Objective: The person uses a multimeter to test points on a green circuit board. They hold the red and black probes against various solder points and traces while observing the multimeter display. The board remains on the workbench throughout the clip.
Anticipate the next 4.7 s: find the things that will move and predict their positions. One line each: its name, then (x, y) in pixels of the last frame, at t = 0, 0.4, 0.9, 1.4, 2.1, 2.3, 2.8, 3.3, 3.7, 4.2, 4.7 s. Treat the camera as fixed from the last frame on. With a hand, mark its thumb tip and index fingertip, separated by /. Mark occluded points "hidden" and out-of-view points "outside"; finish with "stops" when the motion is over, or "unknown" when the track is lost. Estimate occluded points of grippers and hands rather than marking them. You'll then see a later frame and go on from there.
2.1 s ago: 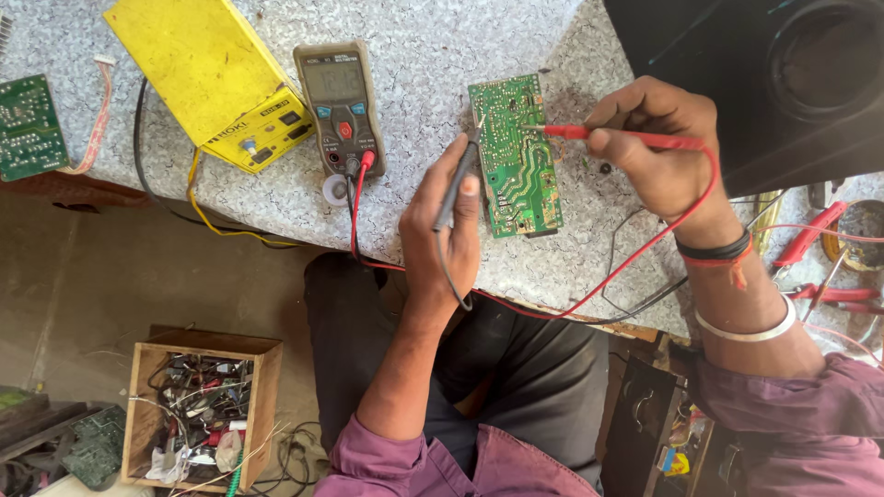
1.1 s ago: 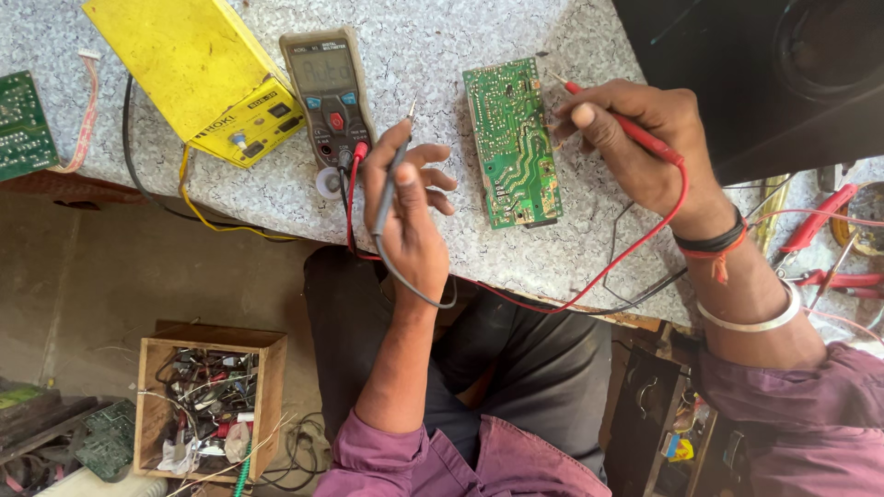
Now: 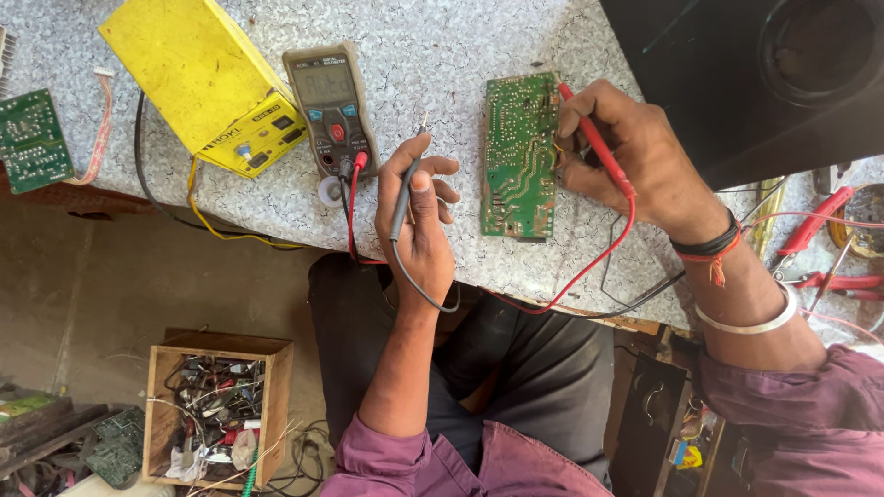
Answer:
red multimeter probe: (594, 137) (592, 135) (591, 129) (579, 135) (579, 138) (590, 128) (586, 131) (579, 138) stops
left hand: (420, 175)/(428, 143) (423, 175)/(431, 144) (427, 175)/(437, 142) (430, 173)/(439, 143) (433, 172)/(441, 144) stops
right hand: (560, 168)/(569, 133) (563, 154)/(567, 126) (565, 154)/(564, 117) (562, 167)/(547, 119) (559, 166)/(555, 125) (565, 149)/(567, 113) (553, 162)/(561, 123) (556, 157)/(555, 126) (553, 158)/(556, 124) (551, 161)/(557, 125) (547, 169)/(556, 128)

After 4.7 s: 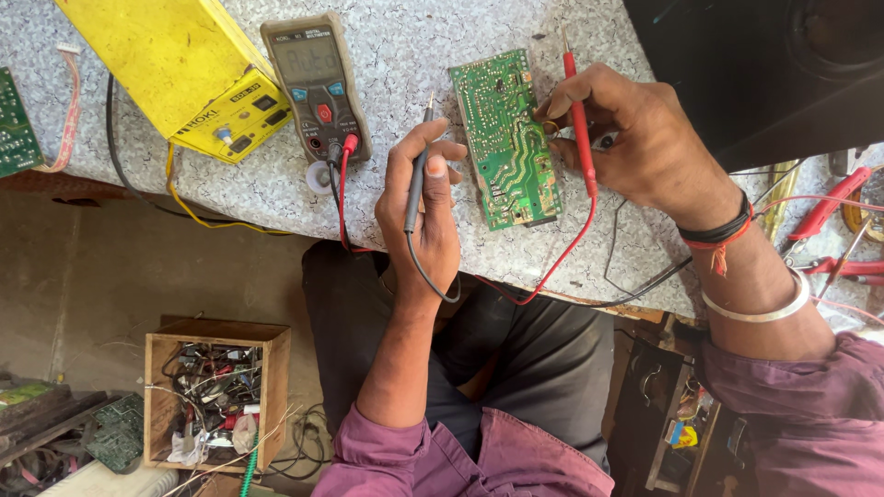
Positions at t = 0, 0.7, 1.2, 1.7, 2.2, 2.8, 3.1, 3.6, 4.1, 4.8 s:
green circuit board: (504, 139) (506, 139) (511, 139) (512, 139) (510, 138) (529, 137) (533, 137) (511, 148) (515, 145) (521, 143)
black multimeter probe: (417, 170) (420, 170) (430, 171) (431, 171) (437, 171) (442, 171) (442, 171) (445, 169) (512, 151) (515, 161)
left hand: (434, 157)/(440, 125) (436, 157)/(441, 124) (449, 159)/(452, 127) (449, 159)/(452, 127) (455, 158)/(458, 126) (459, 158)/(462, 128) (460, 160)/(462, 130) (469, 161)/(463, 125) (564, 231)/(538, 135) (577, 222)/(535, 137)
right hand: (549, 151)/(559, 107) (552, 149)/(560, 109) (551, 148)/(560, 107) (553, 148)/(559, 112) (552, 147)/(553, 111) (554, 133)/(556, 98) (558, 129)/(560, 94) (556, 129)/(571, 94) (554, 129)/(569, 100) (561, 127)/(575, 105)

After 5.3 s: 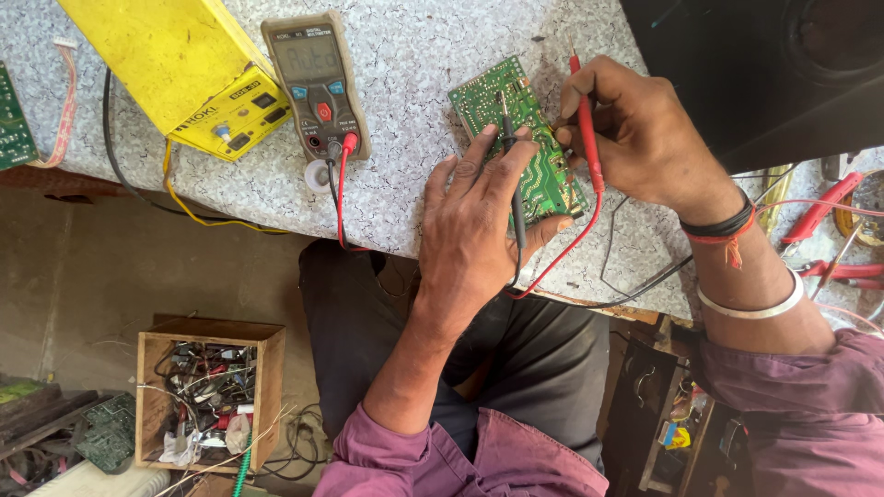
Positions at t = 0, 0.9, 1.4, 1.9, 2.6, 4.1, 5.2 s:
red multimeter probe: (586, 121) (618, 96) (565, 119) (524, 151) (512, 159) (505, 170) (501, 167)
black multimeter probe: (512, 166) (514, 165) (514, 167) (515, 173) (514, 204) (523, 174) (521, 175)
left hand: (573, 223)/(529, 140) (569, 225)/(534, 142) (568, 221)/(527, 123) (569, 220)/(537, 126) (576, 225)/(532, 124) (572, 228)/(510, 123) (571, 226)/(508, 123)
right hand: (561, 130)/(572, 113) (582, 93)/(582, 69) (556, 125)/(548, 62) (539, 160)/(553, 118) (547, 132)/(578, 142) (553, 152)/(588, 146) (557, 142)/(576, 141)

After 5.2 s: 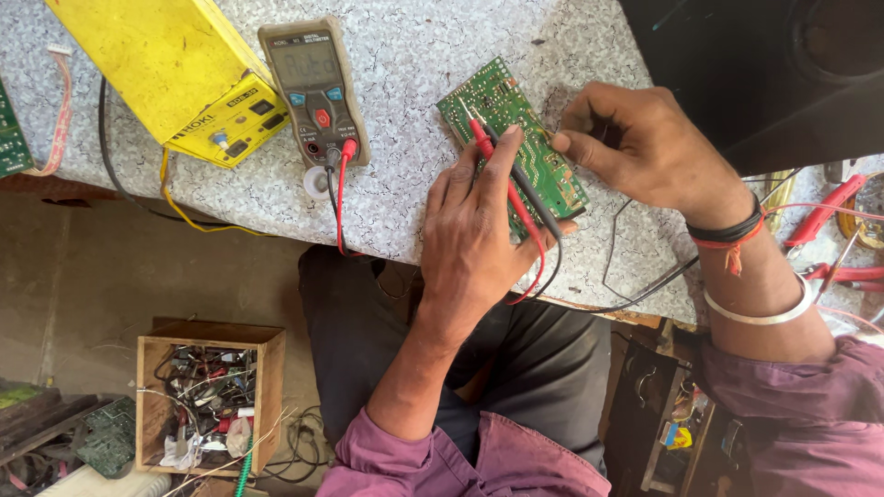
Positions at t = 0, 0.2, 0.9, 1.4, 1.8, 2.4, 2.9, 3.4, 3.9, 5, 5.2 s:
green circuit board: (512, 146) (513, 146) (515, 147) (515, 147) (512, 144) (513, 144) (511, 143) (510, 147) (482, 155) stops
red multimeter probe: (501, 171) (504, 172) (502, 169) (498, 167) (495, 166) (497, 166) (497, 167) (495, 171) (461, 181) stops
black multimeter probe: (522, 179) (522, 178) (518, 177) (517, 175) (515, 174) (516, 175) (514, 174) (510, 176) (474, 190) stops
short yellow wire: (551, 133) (553, 133) (560, 137) (561, 140) (561, 121) (563, 118) (565, 114) (574, 113) hidden hidden hidden
left hand: (572, 230)/(508, 127) (560, 235)/(514, 127) (576, 233)/(509, 122) (574, 234)/(504, 124) (575, 231)/(502, 121) (574, 231)/(505, 123) (572, 230)/(502, 122) (569, 231)/(502, 123) (527, 234)/(470, 128) stops
right hand: (558, 145)/(576, 144) (559, 153)/(555, 122) (573, 142)/(568, 135) (574, 143)/(581, 143) (573, 125)/(578, 120) (575, 108)/(594, 131) (571, 96)/(594, 140) (545, 136)/(550, 88) (511, 138)/(521, 129) (517, 123)/(531, 131) (521, 122)/(548, 139)

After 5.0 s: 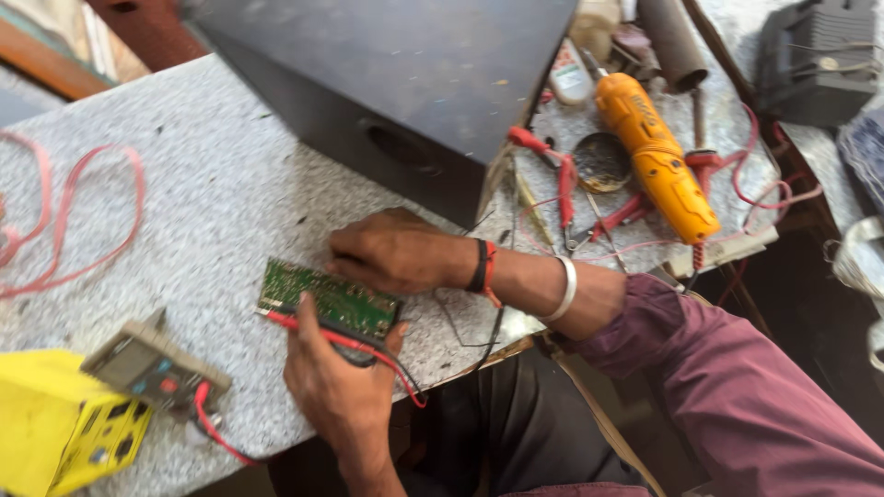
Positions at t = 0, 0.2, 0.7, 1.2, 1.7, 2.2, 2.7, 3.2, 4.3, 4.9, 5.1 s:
green circuit board: (331, 305) (334, 302) (339, 299) (340, 299) (354, 298) (355, 296) (355, 298) (356, 296) (349, 297) (351, 290) (351, 290)
red multimeter probe: (329, 334) (332, 331) (335, 325) (336, 320) (350, 319) (353, 323) (353, 322) (357, 323) (351, 323) (356, 316) (353, 313)
black multimeter probe: (341, 331) (345, 326) (350, 320) (352, 318) (368, 319) (367, 319) (367, 321) (369, 319) (364, 317) (366, 309) (366, 310)
left hand: (410, 326)/(301, 294) (413, 325)/(306, 293) (420, 319)/(311, 289) (422, 318)/(315, 286) (431, 328)/(344, 285) (429, 328)/(343, 287) (429, 331)/(343, 287) (431, 330)/(346, 286) (429, 318)/(331, 288) (432, 316)/(337, 280) (433, 314)/(337, 281)
right hand: (331, 270)/(352, 263) (331, 269)/(365, 260) (338, 263)/(362, 263) (347, 276)/(326, 251) (348, 271)/(344, 256) (344, 247)/(345, 236) (350, 272)/(352, 258) (347, 253)/(347, 238) (361, 269)/(364, 257) (366, 260)/(352, 249) (373, 257)/(361, 247)

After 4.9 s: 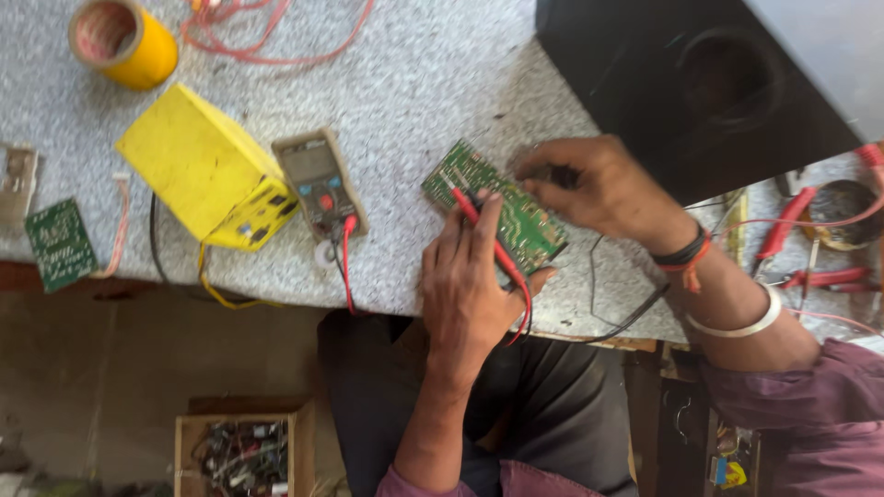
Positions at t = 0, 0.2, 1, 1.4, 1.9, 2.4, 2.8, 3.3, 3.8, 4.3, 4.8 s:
short yellow wire: hidden hidden (529, 191) (537, 193) (538, 194) (542, 196) (545, 197) (549, 178) (542, 160) stops
right hand: (527, 189)/(520, 171) (531, 190)/(525, 175) (544, 200)/(538, 187) (539, 202)/(545, 189) (541, 200)/(548, 190) (542, 205)/(552, 191) (542, 208)/(554, 193) (553, 183)/(557, 172) (548, 153)/(559, 153) (550, 152)/(564, 157) (526, 185)/(524, 161)

